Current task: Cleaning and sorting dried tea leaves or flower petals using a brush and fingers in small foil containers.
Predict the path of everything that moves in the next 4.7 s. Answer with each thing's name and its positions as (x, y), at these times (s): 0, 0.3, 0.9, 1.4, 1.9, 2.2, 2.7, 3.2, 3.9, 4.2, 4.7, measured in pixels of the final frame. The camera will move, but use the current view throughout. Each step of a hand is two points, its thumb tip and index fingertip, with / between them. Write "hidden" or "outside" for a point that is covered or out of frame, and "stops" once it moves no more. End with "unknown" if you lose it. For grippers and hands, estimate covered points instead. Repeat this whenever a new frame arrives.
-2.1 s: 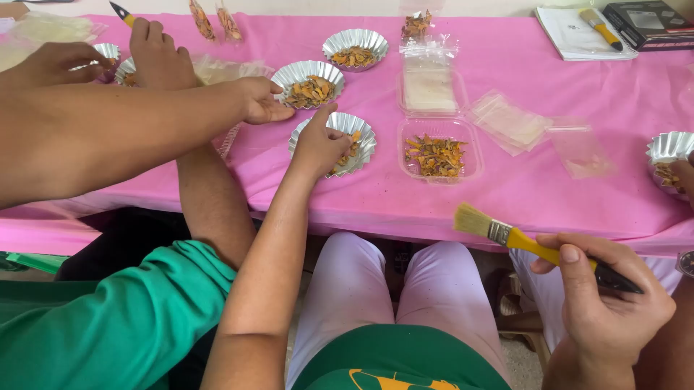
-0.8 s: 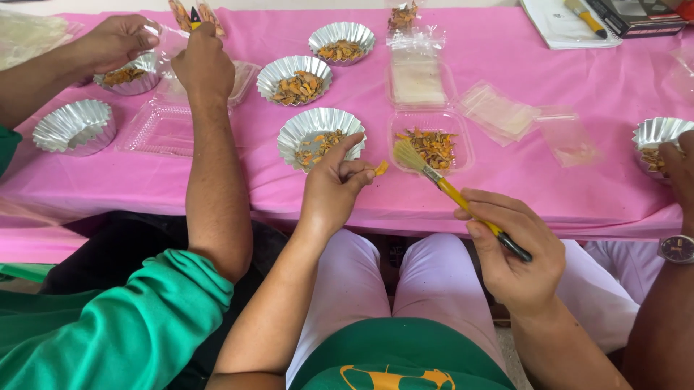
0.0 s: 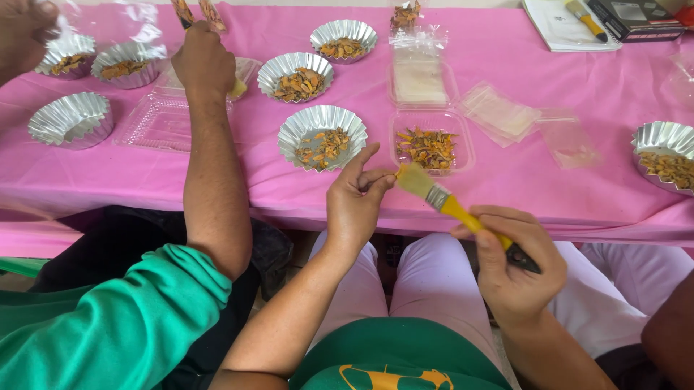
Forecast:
yellow-handled paintbrush: (467, 219) (465, 225) (439, 232) (442, 230) (484, 215) (471, 239) (506, 226) (485, 249) (556, 238) (542, 238) (539, 236)
dried orange petal piece: (399, 172) (402, 179) (437, 205) (448, 209) (427, 198) (422, 194) (415, 187) (408, 195) hidden hidden hidden
left hand: (391, 180)/(376, 145) (395, 184)/(382, 149) (431, 205)/(435, 181) (440, 217)/(441, 201) (416, 202)/(417, 206) (407, 200)/(411, 201) (406, 194)/(406, 198) (405, 199)/(410, 193) (421, 134)/(405, 144) (309, 129)/(331, 116) (310, 150)/(317, 149)
right hand: (481, 230)/(480, 222) (483, 234)/(480, 231) (448, 206)/(442, 205) (450, 213)/(445, 199) (495, 213)/(499, 195) (483, 276)/(512, 227) (516, 253)/(553, 211) (505, 280)/(538, 235) (578, 251)/(591, 227) (562, 250)/(572, 228) (559, 246)/(565, 227)

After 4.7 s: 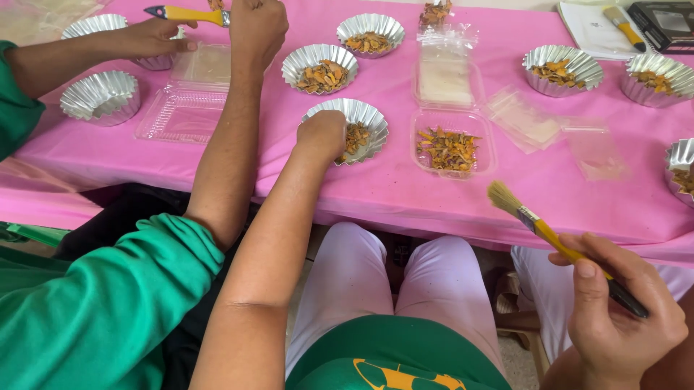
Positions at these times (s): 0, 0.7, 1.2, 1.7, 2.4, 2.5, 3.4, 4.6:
yellow-handled paintbrush: (563, 245) (565, 246) (499, 228) (479, 226) (501, 226) (499, 232) (492, 244) (475, 241)
dried orange petal piece: hidden hidden (403, 153) (416, 174) (430, 174) (430, 172) (440, 172) (480, 216)
left hand: (329, 142)/(337, 142) (325, 137)/(344, 136) (399, 154)/(396, 164) (418, 176)/(426, 172) (426, 176)/(428, 180) (425, 176)/(428, 170) (434, 175)/(436, 168) (469, 220)/(472, 208)
right hand: (585, 256)/(592, 237) (586, 255)/(587, 238) (511, 258)/(503, 243) (488, 259)/(480, 243) (521, 248)/(506, 240) (512, 239)/(499, 237) (507, 240)/(494, 240) (484, 222)/(478, 214)

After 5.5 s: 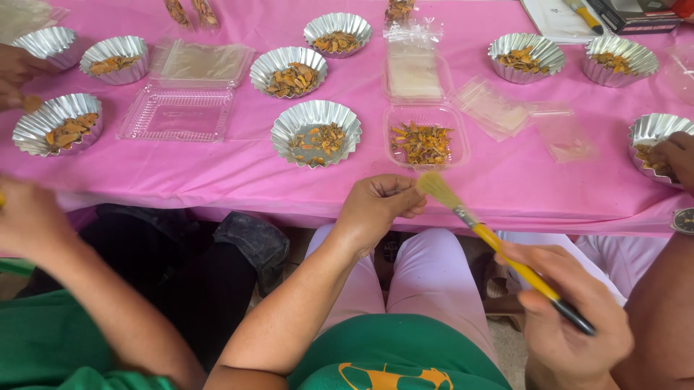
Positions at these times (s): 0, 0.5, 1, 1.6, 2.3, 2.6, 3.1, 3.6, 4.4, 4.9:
yellow-handled paintbrush: (500, 247) (501, 234) (518, 247) (522, 256) (519, 256) (517, 254) (519, 252) (508, 205) (499, 225) (516, 235)
dried orange petal piece: hidden hidden hidden hidden hidden hidden hidden (419, 171) (417, 184) (428, 188)
left hand: (421, 192)/(425, 192) (419, 186)/(422, 190) (418, 181)/(419, 188) (419, 120)/(409, 136) (310, 134)/(312, 130) (302, 142)/(309, 135) (321, 118)/(323, 118) (412, 176)/(416, 168) (416, 188)/(419, 176) (419, 192)/(423, 184)
right hand: (522, 296)/(535, 255) (518, 262)/(519, 232) (552, 270)/(545, 245) (544, 250)/(534, 245) (541, 245)/(533, 242) (537, 244)/(530, 241) (541, 239)/(532, 236) (541, 221)/(525, 206) (525, 227)/(508, 224) (547, 228)/(522, 222)

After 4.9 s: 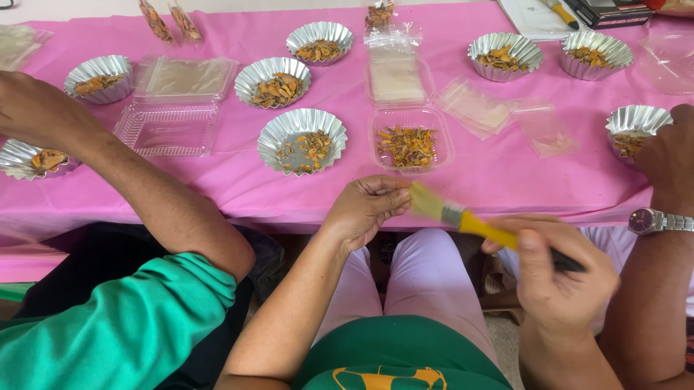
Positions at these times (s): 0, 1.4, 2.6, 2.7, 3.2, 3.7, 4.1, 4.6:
yellow-handled paintbrush: (494, 233) (506, 239) (548, 216) (544, 208) (487, 243) (518, 240) (506, 243) (508, 243)
left hand: (404, 195)/(407, 186) (405, 198)/(406, 165) (398, 183)/(393, 136) (408, 188)/(412, 154) (405, 189)/(418, 165) (381, 132)/(388, 135) (294, 142)/(304, 145) (301, 153)/(310, 153)
right hand: (523, 225)/(500, 220) (542, 250)/(529, 238) (608, 230)/(590, 217) (601, 226)/(580, 202) (502, 226)/(488, 229) (542, 225)/(526, 228) (525, 227)/(509, 229) (528, 227)/(512, 231)

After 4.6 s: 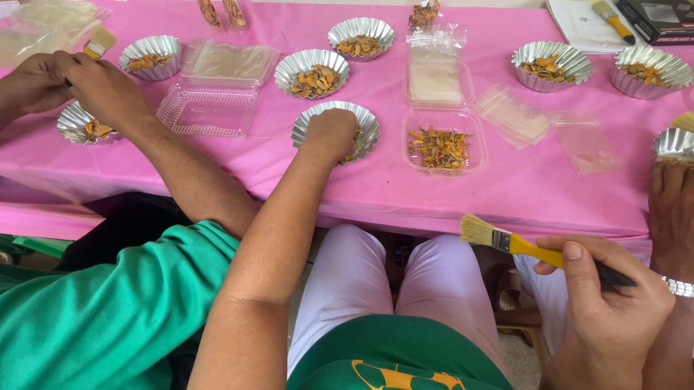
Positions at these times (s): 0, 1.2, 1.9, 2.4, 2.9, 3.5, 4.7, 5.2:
yellow-handled paintbrush: (544, 253) (549, 256) (542, 254) (530, 235) (486, 217) (498, 207) (465, 246) (464, 257)
dried orange petal piece: hidden hidden (348, 111) (367, 122) (413, 155) (422, 163) (480, 210) (476, 212)
left hand: (334, 144)/(343, 145) (341, 130)/(345, 129) (343, 113)/(348, 109) (365, 119)/(367, 120) (407, 156)/(409, 136) (415, 167)/(405, 123) (466, 210)/(492, 189) (480, 219)/(498, 197)
right hand: (569, 239)/(550, 241) (575, 238)/(558, 243) (566, 238)/(548, 240) (560, 228)/(542, 222) (490, 214)/(485, 216) (520, 225)/(510, 215) (485, 215)/(475, 209) (478, 222)/(476, 216)

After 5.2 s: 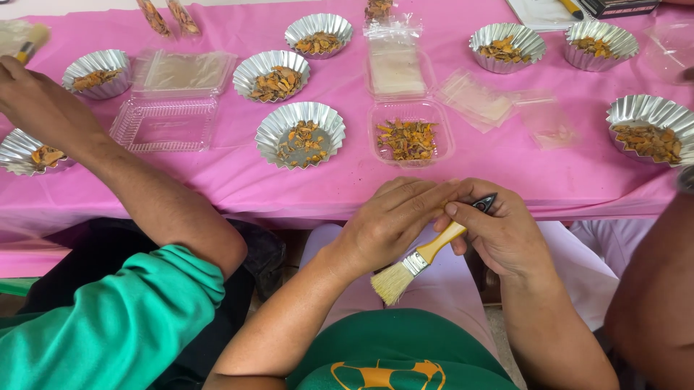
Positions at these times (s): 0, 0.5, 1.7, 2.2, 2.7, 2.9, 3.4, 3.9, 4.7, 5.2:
yellow-handled paintbrush: (436, 245) (435, 234) (480, 232) (513, 239) (506, 242) (510, 241) (508, 242) (505, 242) (442, 195) (431, 203)
dried orange petal piece: (441, 199) (439, 200) (409, 187) (404, 133) hidden hidden hidden hidden hidden hidden
left hand: (444, 206)/(458, 183) (431, 207)/(436, 197) (407, 193)/(410, 198) (401, 133)/(396, 141) (304, 149)/(319, 143) (300, 148)/(318, 148) (298, 149)/(320, 143) (305, 137)/(312, 142) (374, 158)/(376, 165) (381, 163)/(381, 161)
right hand: (446, 209)/(443, 203) (443, 207)/(441, 204) (499, 233)/(485, 223) (535, 226)/(520, 226) (526, 226)/(513, 225) (531, 225)/(517, 227) (530, 225)/(516, 228) (528, 227)/(513, 229) (460, 211)/(452, 208) (437, 214)/(435, 213)

